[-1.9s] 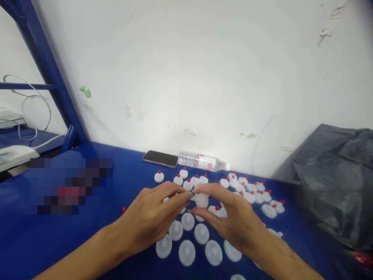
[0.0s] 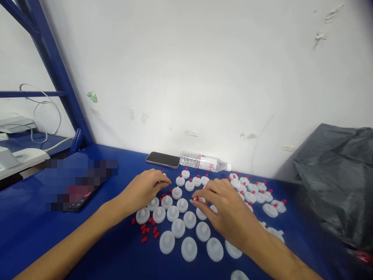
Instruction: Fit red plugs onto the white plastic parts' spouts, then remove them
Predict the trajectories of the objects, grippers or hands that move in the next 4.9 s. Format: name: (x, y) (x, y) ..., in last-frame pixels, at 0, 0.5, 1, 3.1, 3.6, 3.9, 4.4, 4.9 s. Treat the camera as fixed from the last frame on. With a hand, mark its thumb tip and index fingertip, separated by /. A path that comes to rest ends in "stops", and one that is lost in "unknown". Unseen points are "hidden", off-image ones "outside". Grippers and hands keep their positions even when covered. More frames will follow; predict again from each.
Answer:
left hand: (165, 182)/(171, 186) (167, 182)/(174, 186) (172, 190)/(174, 194) (183, 187)/(182, 193) (173, 184)/(180, 186) (172, 180)/(177, 182) (161, 181)/(164, 185) (164, 177)/(164, 182)
right hand: (196, 199)/(194, 199) (198, 198)/(191, 197) (181, 209)/(173, 194) (192, 204)/(186, 207) (220, 171)/(214, 172) (224, 170)/(218, 171) (226, 170)/(221, 173) (223, 175)/(217, 177)

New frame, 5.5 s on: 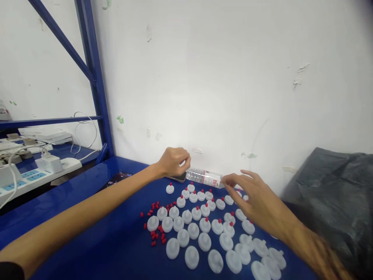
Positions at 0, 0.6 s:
left hand: (192, 163)/(190, 160) (164, 191)/(164, 196)

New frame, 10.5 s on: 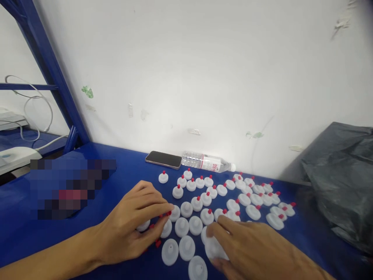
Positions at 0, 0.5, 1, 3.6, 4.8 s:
left hand: (164, 211)/(176, 208) (160, 209)/(172, 208) (161, 210)/(174, 205) (166, 215)/(175, 188) (156, 214)/(164, 216)

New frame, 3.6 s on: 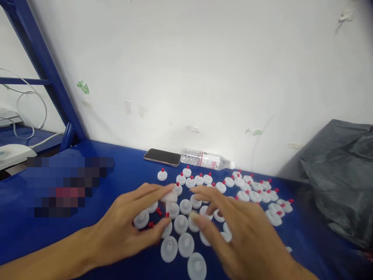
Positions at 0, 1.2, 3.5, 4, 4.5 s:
small red plug: hidden hidden (171, 233) (194, 226) (214, 220)
left hand: (165, 213)/(174, 185) (155, 212)/(163, 213) (165, 230)/(176, 236) (167, 216)/(173, 216) (157, 195)/(161, 200)
right hand: (197, 218)/(192, 198) (215, 230)/(214, 233) unknown

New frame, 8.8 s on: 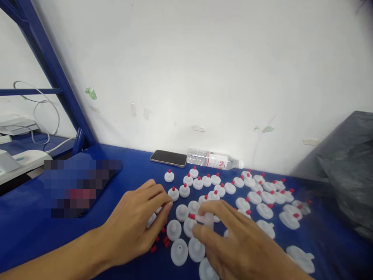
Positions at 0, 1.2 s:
left hand: (166, 204)/(171, 214) (158, 199)/(166, 202)
right hand: (211, 233)/(192, 233) (208, 228)/(195, 221)

